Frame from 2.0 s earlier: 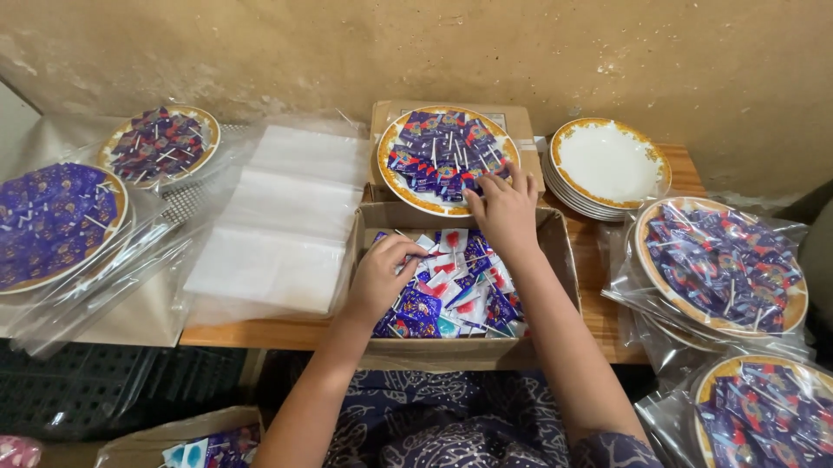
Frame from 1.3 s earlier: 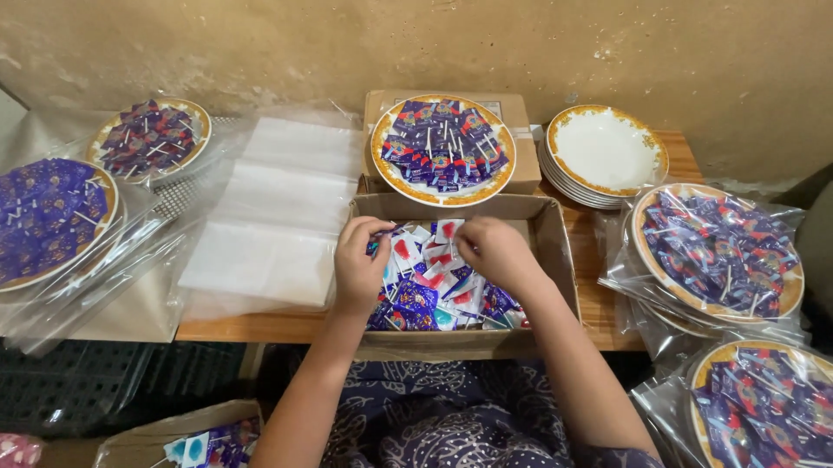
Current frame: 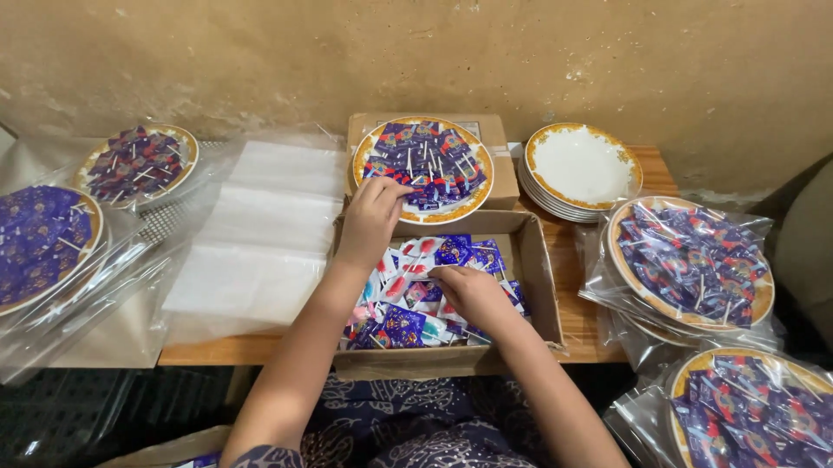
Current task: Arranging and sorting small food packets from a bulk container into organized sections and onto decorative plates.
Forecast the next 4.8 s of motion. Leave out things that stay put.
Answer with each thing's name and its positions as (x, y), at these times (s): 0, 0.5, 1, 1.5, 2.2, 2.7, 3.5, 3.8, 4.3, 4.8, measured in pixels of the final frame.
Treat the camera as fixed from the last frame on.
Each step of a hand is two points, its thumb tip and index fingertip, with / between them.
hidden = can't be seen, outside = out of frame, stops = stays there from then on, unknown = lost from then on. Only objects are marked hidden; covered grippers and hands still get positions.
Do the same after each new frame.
purple-wrapped lollipop: hidden hidden hidden (447, 266) (474, 228) (445, 189) (438, 190) hidden hidden hidden
left hand: (399, 195)/(411, 192) (416, 196)/(423, 198) (410, 194)/(414, 189) (372, 279)/(378, 281) (371, 280)/(377, 283) (377, 296)/(372, 282) (372, 286)/(377, 283) (374, 299)/(377, 289) (384, 301)/(385, 284) (384, 314)/(389, 293)
right hand: (442, 284)/(430, 278) (441, 282)/(429, 276) (443, 281)/(431, 273) (448, 275)/(440, 264) (479, 233)/(472, 220) (455, 193)/(447, 190) (431, 201)/(437, 186) (432, 243)/(437, 242) (471, 275)/(480, 269) (466, 295)/(472, 272)

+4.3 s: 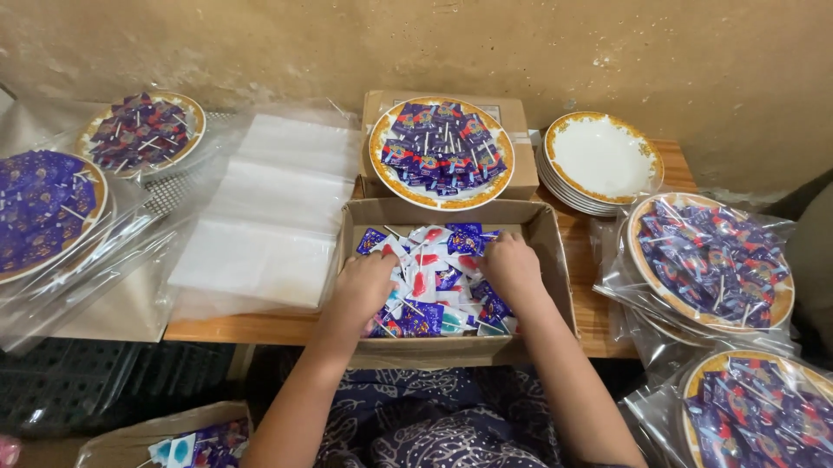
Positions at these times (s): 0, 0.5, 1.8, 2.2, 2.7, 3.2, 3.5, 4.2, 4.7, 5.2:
blue lollipop in purple wrapper: hidden hidden (386, 257) (361, 215) (407, 186) hidden hidden hidden hidden hidden
blue lollipop in purple wrapper: hidden hidden hidden (489, 271) (488, 265) (485, 268) (471, 282) (478, 202) (464, 189) hidden
left hand: (394, 286)/(396, 269) (394, 299)/(400, 279) (385, 270)/(390, 247) (365, 218)/(355, 199) (406, 194)/(410, 189) (411, 229)/(413, 206) (406, 279)/(409, 265) (404, 284)/(406, 271) (403, 282)/(404, 269) (397, 266)/(404, 269)
right hand: (482, 263)/(491, 258) (477, 284)/(484, 261) (487, 286)/(479, 260) (487, 271)/(484, 265) (487, 269)/(483, 265) (490, 255)/(478, 249) (477, 263)/(468, 255) (486, 215)/(488, 212) (464, 197)/(462, 197) (449, 252)/(446, 250)

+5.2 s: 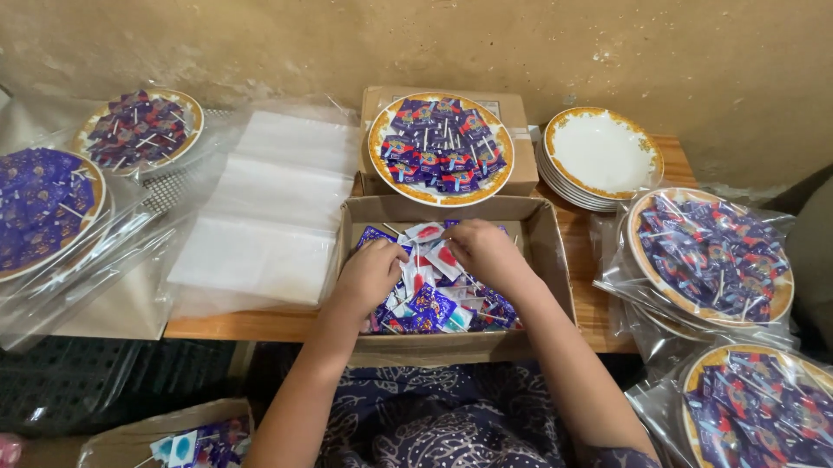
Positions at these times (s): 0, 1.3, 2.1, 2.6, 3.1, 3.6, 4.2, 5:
blue lollipop in purple wrapper: hidden (456, 235) (472, 202) (442, 194) (433, 189) hidden hidden hidden
blue lollipop in purple wrapper: hidden (450, 315) (447, 318) (405, 229) (396, 222) (408, 231) (514, 188) (486, 167)
left hand: (399, 261)/(406, 263) (419, 299)/(427, 290) (432, 313)/(447, 302) (394, 236)/(396, 227) (383, 231)/(382, 221) (395, 239)/(396, 227) (405, 248)/(411, 235) (386, 239)/(393, 232)
right hand: (451, 246)/(448, 243) (462, 244)/(462, 234) (479, 208)/(472, 198) (455, 199)/(446, 196) (434, 198)/(434, 197) (428, 221)/(423, 208) (532, 191)/(528, 186) (489, 171)/(487, 170)

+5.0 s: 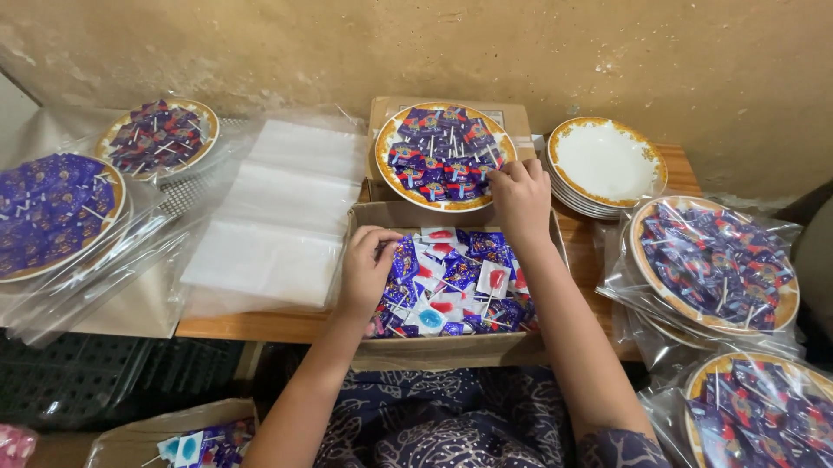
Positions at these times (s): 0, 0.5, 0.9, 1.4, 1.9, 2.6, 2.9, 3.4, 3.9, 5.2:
blue lollipop in purple wrapper: (429, 317) (429, 317) (432, 315) (492, 272) (503, 264) (506, 258) (502, 250) (519, 202) (495, 204) hidden
blue lollipop in purple wrapper: hidden hidden hidden hidden hidden hidden hidden hidden (390, 266) (378, 252)
left hand: (392, 244)/(399, 237) (378, 241)/(390, 237) (392, 248)/(403, 244) (407, 284)/(400, 289) (388, 327)/(390, 310) (399, 260)/(401, 248) (398, 318)/(406, 271) (395, 281)/(407, 261) (384, 274)/(402, 248) (379, 258)/(376, 242)
right hand: (493, 179)/(491, 178) (464, 227)/(464, 226) (438, 325)/(437, 302) (497, 286)/(500, 273) (500, 275)/(506, 265) (502, 269)/(510, 259) (502, 259)/(503, 247) (521, 207)/(519, 201) (510, 213)/(506, 213) (487, 257)/(496, 231)

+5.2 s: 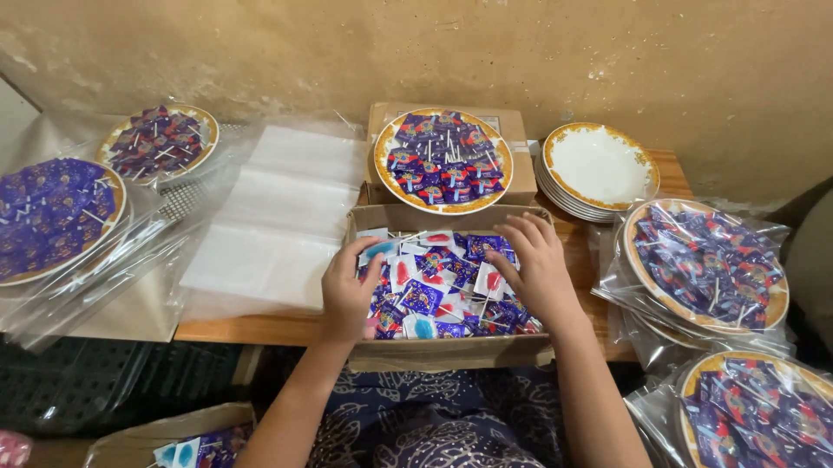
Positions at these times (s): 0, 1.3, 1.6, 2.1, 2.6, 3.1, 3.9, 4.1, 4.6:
blue lollipop in purple wrapper: (379, 251) (455, 178) hidden hidden hidden hidden hidden hidden hidden
blue lollipop in purple wrapper: (422, 328) (422, 328) (422, 328) (422, 328) (416, 326) (373, 250) (393, 243) stops
left hand: (379, 258)/(377, 241) (456, 198)/(465, 174) (419, 269)/(425, 260) (408, 307)/(413, 304) (409, 338)/(414, 322) (376, 253)/(377, 247) (397, 248)/(401, 236) (394, 251)/(398, 237) (396, 255)/(401, 246)
right hand: (486, 256)/(495, 231) (493, 287)/(498, 278) (496, 297)/(495, 288) (480, 307)/(480, 301) (493, 309)/(494, 300) (441, 310)/(437, 308) (438, 299)/(428, 284) (441, 295)/(436, 278) (464, 265)/(463, 250)

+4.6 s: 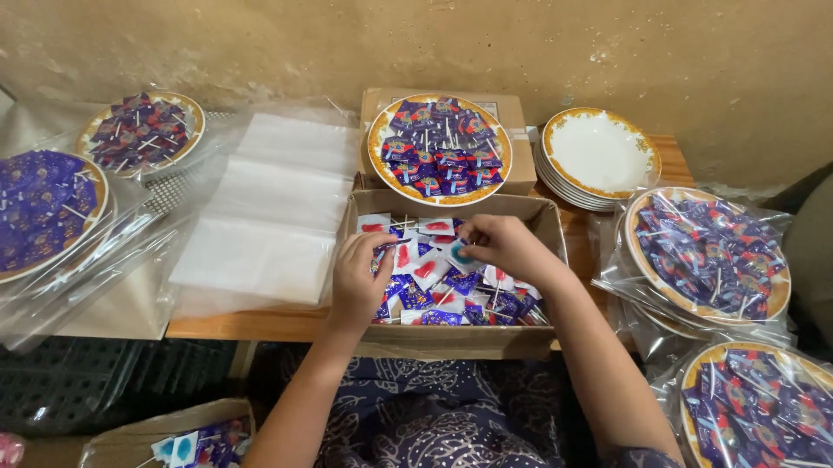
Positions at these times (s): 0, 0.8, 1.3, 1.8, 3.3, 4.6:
blue lollipop in purple wrapper: (387, 244) (386, 245) (394, 249) (415, 176) hidden hidden
blue lollipop in purple wrapper: (462, 254) (475, 162) hidden hidden hidden hidden
left hand: (392, 249)/(396, 240) (391, 249)/(395, 239) (390, 253)/(394, 249) (409, 180)/(416, 175) (387, 287)/(392, 277) (334, 249)/(344, 226)
right hand: (461, 258)/(460, 242) (477, 164)/(471, 164) (502, 237)/(496, 224) (494, 267)/(492, 265) (491, 279)/(489, 275) (425, 260)/(415, 253)

